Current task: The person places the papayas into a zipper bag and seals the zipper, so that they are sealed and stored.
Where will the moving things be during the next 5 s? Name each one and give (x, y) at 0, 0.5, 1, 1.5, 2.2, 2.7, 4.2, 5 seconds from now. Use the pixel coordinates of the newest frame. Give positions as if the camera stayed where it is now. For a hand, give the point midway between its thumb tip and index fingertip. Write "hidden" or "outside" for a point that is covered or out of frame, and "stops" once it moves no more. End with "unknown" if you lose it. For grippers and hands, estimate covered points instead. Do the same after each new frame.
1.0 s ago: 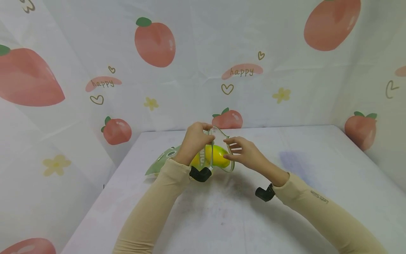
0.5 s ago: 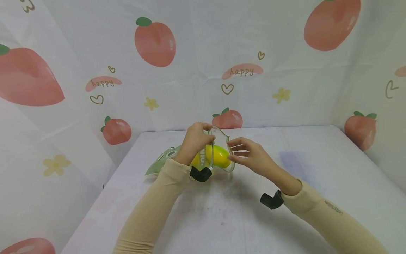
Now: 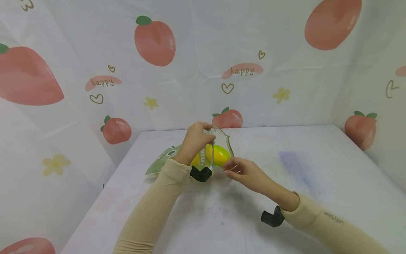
left hand: (213, 132) (213, 132) (213, 132) (213, 133) (211, 131) (204, 156) (212, 172) (218, 176)
right hand: (222, 174) (212, 181) (210, 171) (212, 170) (213, 170) (214, 170) (218, 171) (223, 168)

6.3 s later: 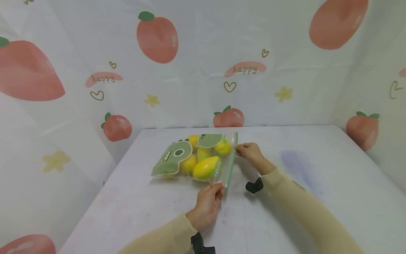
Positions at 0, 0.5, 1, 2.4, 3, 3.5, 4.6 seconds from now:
clear zipper bag with green cartoon print, containing papayas: (197, 157) (198, 158) (198, 158) (200, 160) (200, 160) (200, 160) (228, 160)
left hand: (222, 184) (224, 188) (225, 190) (173, 146) (145, 137) (148, 145) (162, 149)
right hand: (234, 148) (236, 139) (237, 136) (235, 145) (233, 151) (235, 157) (264, 156)

